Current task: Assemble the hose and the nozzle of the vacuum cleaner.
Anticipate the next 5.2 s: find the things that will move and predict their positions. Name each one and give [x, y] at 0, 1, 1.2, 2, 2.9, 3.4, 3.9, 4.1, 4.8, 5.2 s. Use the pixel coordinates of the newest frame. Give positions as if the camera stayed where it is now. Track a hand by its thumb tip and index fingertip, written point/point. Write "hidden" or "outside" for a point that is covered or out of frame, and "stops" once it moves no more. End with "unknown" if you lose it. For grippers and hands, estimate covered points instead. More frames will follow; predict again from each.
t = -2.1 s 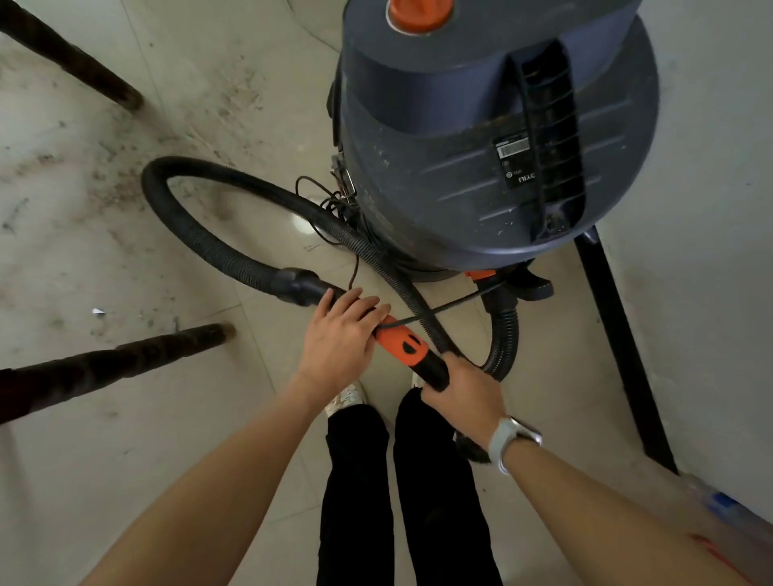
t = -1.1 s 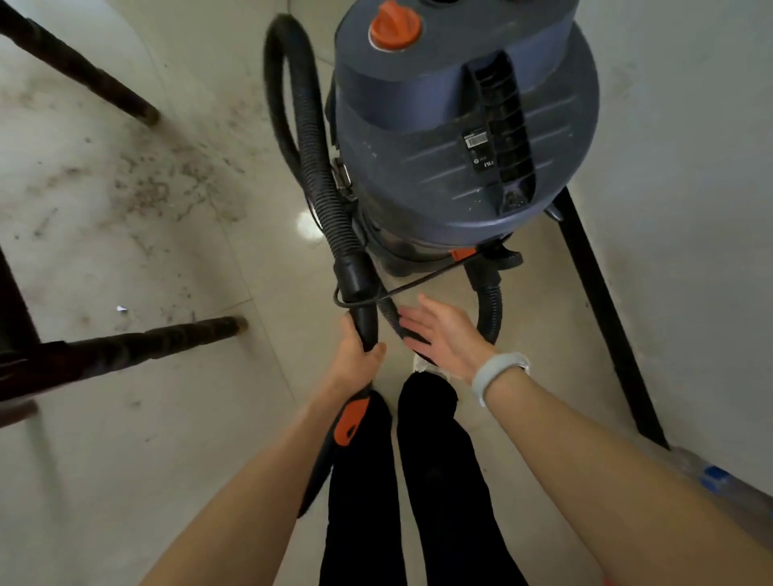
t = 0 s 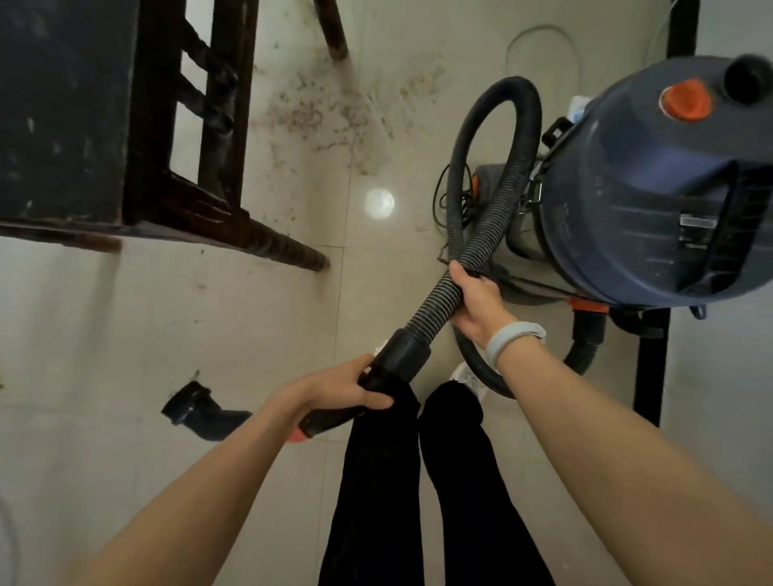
black ribbed vacuum hose with orange-trimmed handle and brush nozzle: [432, 314] [448, 331] [441, 333] [416, 344] [359, 331] [436, 393] [453, 484] [445, 480] outside outside
left hand: [387, 402]/[386, 376] [419, 391]/[420, 368] [401, 403]/[403, 381] [358, 421]/[371, 398] [295, 344]/[275, 323] [379, 305]/[375, 325] [438, 356]/[422, 320] [423, 349]/[402, 304] [353, 493]/[353, 467] outside
right hand: [445, 267]/[452, 272] [491, 245]/[493, 272] [499, 230]/[496, 262] [501, 294]/[478, 247] [428, 385]/[457, 350] [475, 485]/[513, 425] [583, 453]/[613, 439] [573, 439]/[613, 430] outside outside

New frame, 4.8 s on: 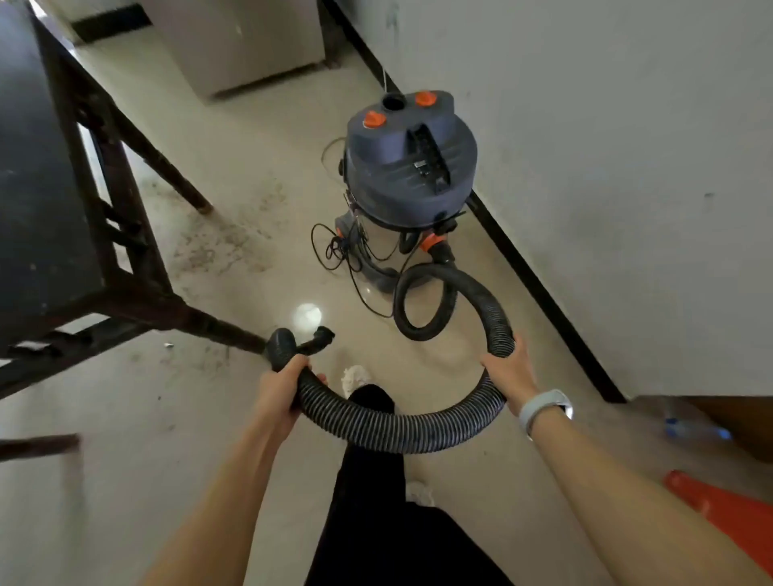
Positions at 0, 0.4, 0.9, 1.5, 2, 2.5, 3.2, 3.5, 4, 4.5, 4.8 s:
black ribbed vacuum hose with orange-trimmed handle and brush nozzle: [399, 433] [429, 563] outside outside outside [332, 525] [393, 176] [372, 202] [341, 147] [364, 138] [369, 141]
left hand: [310, 360]/[311, 363] [330, 494]/[322, 487] outside outside outside [233, 483]/[274, 464] [222, 158]/[276, 167] [260, 155]/[275, 177] [253, 87]/[255, 91] [301, 99]/[300, 99] [305, 108]/[305, 108]
right hand: [479, 355]/[505, 332] [526, 438]/[550, 402] outside/[360, 547] outside [416, 530]/[432, 495] [364, 569]/[341, 507] [437, 197]/[428, 153] [395, 227]/[392, 210] [385, 131]/[379, 127] [372, 116]/[385, 116] [375, 120]/[377, 118]

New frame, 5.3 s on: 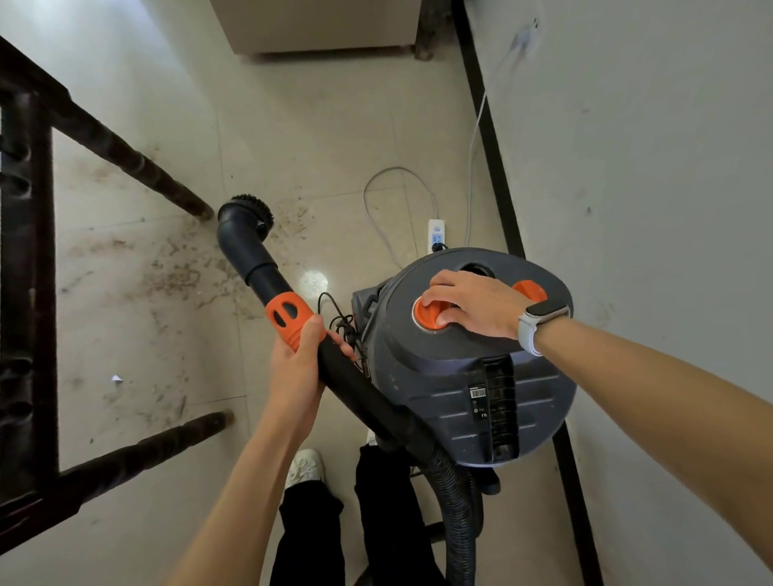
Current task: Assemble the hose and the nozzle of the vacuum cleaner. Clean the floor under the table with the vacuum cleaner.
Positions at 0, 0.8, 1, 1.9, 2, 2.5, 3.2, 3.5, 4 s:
black ribbed vacuum hose with orange-trimmed handle and brush nozzle: [405, 429] [438, 436] [438, 436] [411, 447] [399, 446] [432, 457] [417, 455] [285, 293] [227, 178]
gray canister vacuum cleaner with orange knobs: [467, 356] [467, 356] [467, 356] [471, 353] [470, 354] [499, 330] [557, 343] stops
left hand: [325, 316]/[324, 326] [371, 312]/[373, 320] [371, 314]/[373, 323] [333, 334]/[331, 339] [328, 338]/[325, 344] [355, 336]/[356, 347] [327, 321]/[332, 327] [209, 207]/[238, 217] [196, 141]/[206, 148]
right hand: [434, 313]/[418, 297] [525, 285]/[544, 302] [528, 286]/[541, 301] [471, 371]/[508, 370] [471, 383]/[502, 380] [534, 354]/[554, 341] [506, 352]/[520, 325] [288, 310]/[296, 271] [243, 194]/[243, 174]

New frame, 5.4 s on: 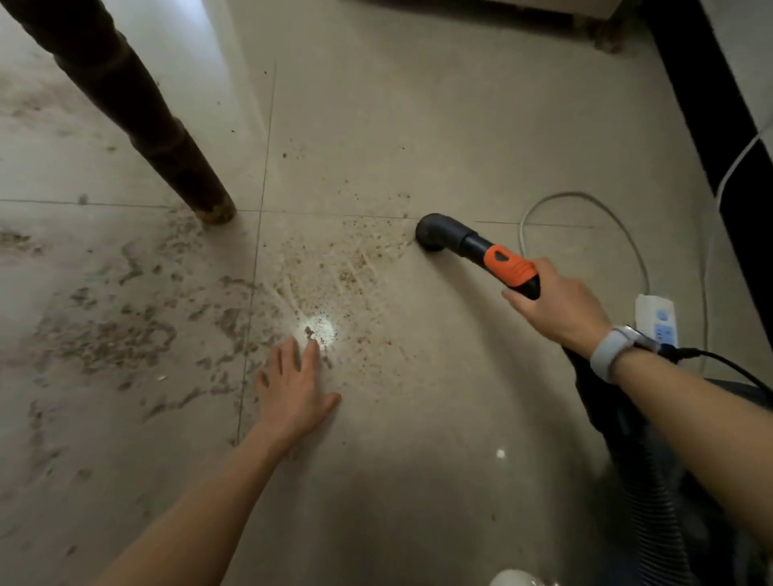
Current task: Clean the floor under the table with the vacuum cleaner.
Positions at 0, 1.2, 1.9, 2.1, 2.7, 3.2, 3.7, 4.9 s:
black ribbed vacuum hose with orange-trimmed handle and brush nozzle: [586, 375] [549, 363] [565, 395] [567, 425] [526, 484] [530, 519] [536, 559] [464, 448]
left hand: [340, 386]/[311, 334] [324, 378]/[282, 329] [294, 409]/[246, 360] [289, 415]/[240, 365] [320, 432]/[279, 371] [299, 467]/[250, 410] [293, 484]/[239, 425] [248, 506]/[186, 453]
right hand: [505, 289]/[525, 268] [453, 304]/[462, 298] [462, 337]/[473, 328] [447, 348]/[462, 324] [493, 479]/[513, 477] [447, 419]/[463, 411] [437, 470]/[451, 455] [373, 385]/[383, 383]

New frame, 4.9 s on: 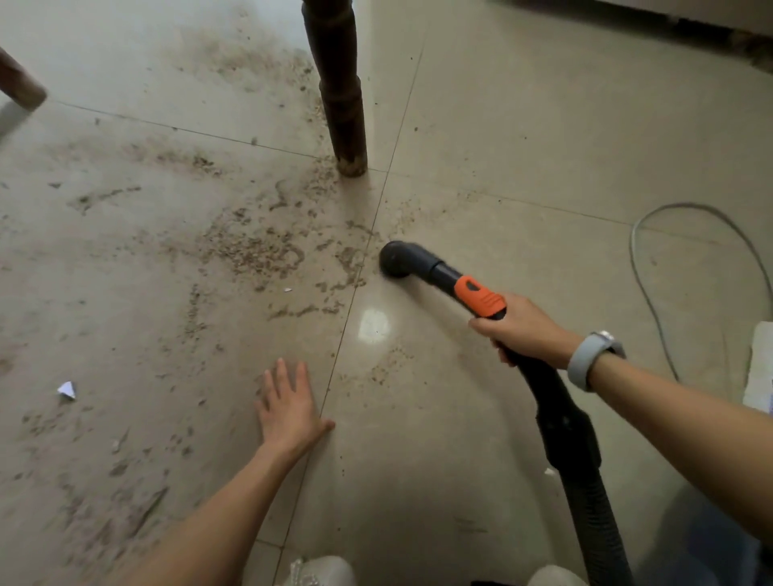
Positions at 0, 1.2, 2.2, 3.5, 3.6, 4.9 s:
black ribbed vacuum hose with orange-trimmed handle and brush nozzle: [553, 399] [505, 383] [544, 442] [568, 492] [569, 500] outside
left hand: [334, 414]/[294, 356] [338, 395]/[295, 338] [315, 404]/[269, 359] [335, 372]/[336, 376] [363, 370]/[373, 385] [569, 440]/[545, 434]
right hand: [472, 327]/[484, 325] [419, 314]/[431, 312] [436, 387]/[447, 380] [450, 415]/[455, 386] [461, 428]/[468, 402] [552, 569]/[568, 565]

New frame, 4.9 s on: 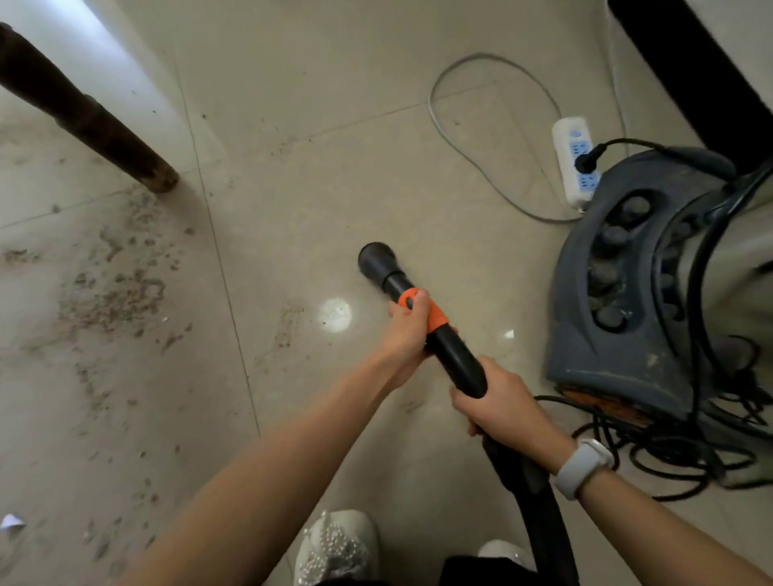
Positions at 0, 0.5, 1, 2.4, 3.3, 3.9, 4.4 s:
black ribbed vacuum hose with orange-trimmed handle and brush nozzle: [507, 459] [454, 443] [474, 412] [456, 353] [479, 424] [537, 482] [583, 540]
left hand: [427, 295]/[419, 302] [363, 291]/[360, 301] [430, 260]/[419, 262] [402, 212]/[373, 215] [416, 275]/[381, 266] [479, 314]/[434, 302] [560, 446]/[500, 399]
right hand: [448, 390]/[458, 381] [397, 386]/[400, 372] [427, 347]/[437, 338] [410, 294]/[417, 290] [427, 363]/[431, 354] [485, 405]/[493, 395] [558, 555]/[569, 552]

